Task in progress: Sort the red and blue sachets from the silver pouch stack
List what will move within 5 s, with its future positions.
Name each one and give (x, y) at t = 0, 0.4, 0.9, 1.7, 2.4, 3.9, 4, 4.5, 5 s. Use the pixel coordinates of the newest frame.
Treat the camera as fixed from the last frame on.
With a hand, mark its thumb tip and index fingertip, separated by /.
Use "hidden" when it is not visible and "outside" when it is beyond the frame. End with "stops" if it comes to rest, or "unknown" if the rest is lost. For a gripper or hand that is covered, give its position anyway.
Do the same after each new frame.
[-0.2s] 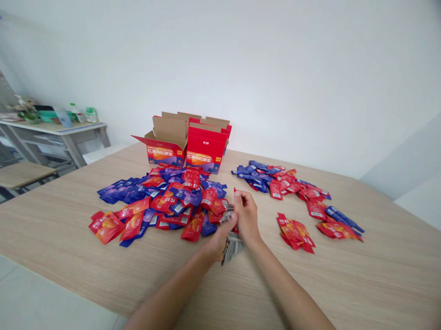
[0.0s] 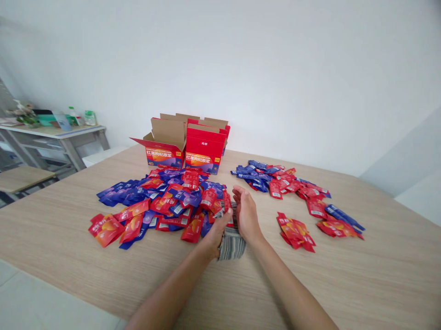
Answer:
grey striped pouch: (232, 238) (211, 211) (227, 219) (219, 224) (213, 208) (214, 212) (214, 212) (212, 210) (209, 208)
red sachet: (287, 225) (286, 224) (277, 216) (221, 205) (209, 203) (219, 238) (221, 238) (219, 238) (216, 238)
left hand: (231, 209)/(238, 206) (184, 190)/(212, 190) (212, 198)/(228, 199) (207, 199)/(225, 196) (188, 196)/(214, 191) (195, 195)/(220, 192) (197, 196)/(222, 192) (188, 196)/(218, 192) (184, 197)/(213, 191)
right hand: (247, 190)/(235, 188) (280, 219)/(283, 216) (275, 215)/(278, 215) (221, 202)/(221, 189) (206, 222)/(204, 201) (213, 211)/(212, 193) (215, 210)/(214, 192) (211, 209)/(213, 197) (209, 215)/(206, 202)

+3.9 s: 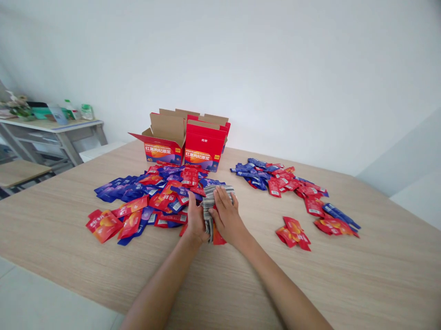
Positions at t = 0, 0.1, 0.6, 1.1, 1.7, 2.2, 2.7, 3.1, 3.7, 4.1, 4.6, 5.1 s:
grey striped pouch: (214, 209) (214, 209) (211, 207) (208, 205) (210, 207) (228, 225) (219, 221) (226, 228) (222, 226) (220, 225) (213, 214) (213, 211)
red sachet: (218, 235) (220, 235) (218, 235) (215, 235) (219, 229) (239, 195) (224, 191) (228, 196) (241, 188) (220, 197) (217, 205) (217, 202)
left hand: (195, 193)/(220, 189) (196, 193)/(221, 189) (187, 193)/(218, 190) (184, 194)/(212, 188) (187, 194)/(218, 191) (213, 203)/(242, 201) (202, 199)/(230, 194) (200, 197)/(234, 195) unknown
right hand: (212, 209)/(212, 191) (215, 207)/(214, 189) (211, 206)/(212, 195) (209, 212)/(205, 199) (211, 207)/(207, 197) (236, 193)/(237, 183) (226, 199)/(225, 185) (222, 199)/(223, 187) (238, 191)/(241, 184) (219, 202)/(220, 189) (217, 201)/(209, 198) (216, 202)/(217, 191)

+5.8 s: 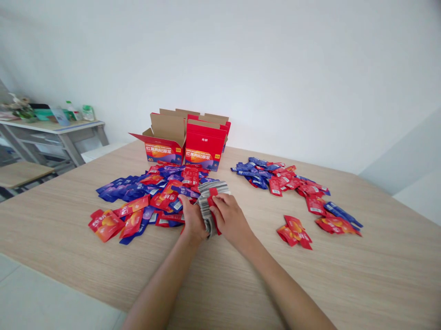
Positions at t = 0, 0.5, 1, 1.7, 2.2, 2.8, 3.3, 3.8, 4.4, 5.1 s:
grey striped pouch: (210, 204) (229, 214) (217, 200) (212, 208) (205, 202) (228, 217) (219, 219) (215, 202) (217, 215) (214, 205)
red sachet: (214, 204) (216, 203) (201, 206) (202, 193) (192, 189) hidden hidden hidden hidden hidden
red sachet: (297, 228) (297, 228) (297, 228) (297, 228) (293, 224) (285, 209) (217, 205) (213, 207) (225, 197) (222, 197)
left hand: (186, 194)/(216, 188) (201, 197)/(226, 194) (184, 194)/(204, 195) (195, 186)/(214, 188) (187, 188)/(205, 185) (212, 196)/(231, 197) (198, 192)/(218, 191) (202, 192)/(223, 189) (200, 194)/(224, 191) (192, 191)/(221, 186)
right hand: (213, 206)/(209, 200) (215, 204)/(215, 193) (193, 232)/(198, 199) (226, 199)/(232, 184) (285, 223)/(291, 217) (284, 206)/(285, 208) (223, 207)/(217, 205) (207, 211)/(215, 193) (220, 199)/(229, 184) (217, 209)/(215, 192)

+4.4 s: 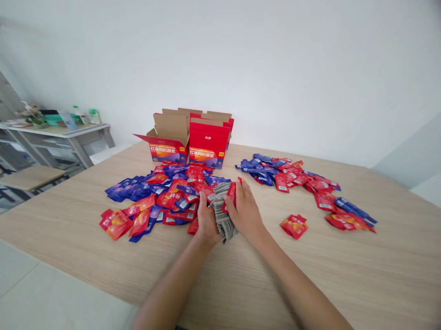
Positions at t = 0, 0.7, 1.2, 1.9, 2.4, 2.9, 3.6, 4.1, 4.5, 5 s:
grey striped pouch: (223, 213) (220, 203) (225, 211) (231, 196) (223, 211) (221, 209) (224, 197) (220, 198) (221, 197) (228, 203)
red sachet: (230, 195) (228, 195) (241, 185) (237, 199) (239, 194) (231, 187) (222, 211) (228, 221) (221, 195) (226, 189)
left hand: (205, 192)/(230, 189) (197, 189)/(226, 184) (202, 192)/(233, 187) (199, 192)/(225, 185) (200, 193)/(230, 187) (196, 192)/(227, 187) (193, 189)/(218, 186) (189, 191)/(220, 187) (192, 190)/(218, 189) (195, 192)/(222, 188)
right hand: (226, 197)/(235, 181) (223, 207)/(220, 190) (233, 194)/(233, 179) (221, 207)/(229, 184) (235, 190)/(233, 173) (219, 202)/(224, 187) (205, 235)/(212, 201) (223, 234)/(211, 206) (222, 230)/(209, 204) (215, 211)/(213, 186)

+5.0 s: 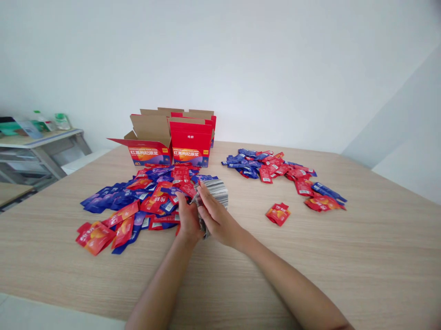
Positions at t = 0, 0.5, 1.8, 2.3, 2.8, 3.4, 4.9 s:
grey striped pouch: (213, 201) (215, 216) (200, 201) (202, 202) (213, 205) (221, 224) (216, 216)
red sachet: (201, 188) (215, 195) (185, 180) hidden hidden hidden hidden
red sachet: (278, 214) (278, 214) (278, 214) (275, 217) (254, 204) (219, 203) (197, 187)
left hand: (179, 194)/(206, 187) (193, 194)/(220, 191) (190, 187)/(200, 186) (179, 188)/(204, 185) (204, 196)/(213, 190) (211, 197)/(226, 195) (195, 194)/(220, 188)
right hand: (199, 211)/(196, 186) (217, 190)/(216, 173) (247, 194)/(253, 195) (263, 209)/(268, 197) (245, 197)/(250, 197) (219, 191)/(221, 177) (213, 196)/(204, 183)

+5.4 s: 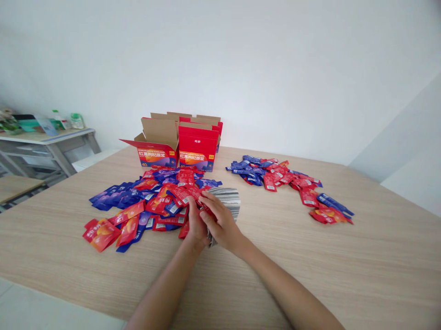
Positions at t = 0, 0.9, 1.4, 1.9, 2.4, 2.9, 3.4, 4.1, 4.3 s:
grey striped pouch: (224, 207) (218, 209) (208, 204) (213, 201) (209, 201) (206, 207) (211, 205) (208, 201) (207, 200)
red sachet: (204, 199) (210, 198) (201, 201) (205, 196) (205, 207) (214, 199) (209, 202) (207, 210) (205, 207)
left hand: (192, 198)/(212, 194) (195, 198)/(219, 195) (179, 195)/(204, 189) (185, 198)/(209, 193) (178, 196)/(202, 185) (182, 195)/(207, 187) (184, 196)/(209, 189) (179, 197)/(203, 188) (179, 196)/(203, 189)
right hand: (203, 213)/(197, 199) (207, 205)/(206, 190) (211, 219)/(196, 205) (213, 217)/(201, 202) (211, 226)/(196, 208) (211, 205)/(209, 195) (208, 211)/(206, 191) (207, 223)/(202, 194) (208, 219)/(201, 195)

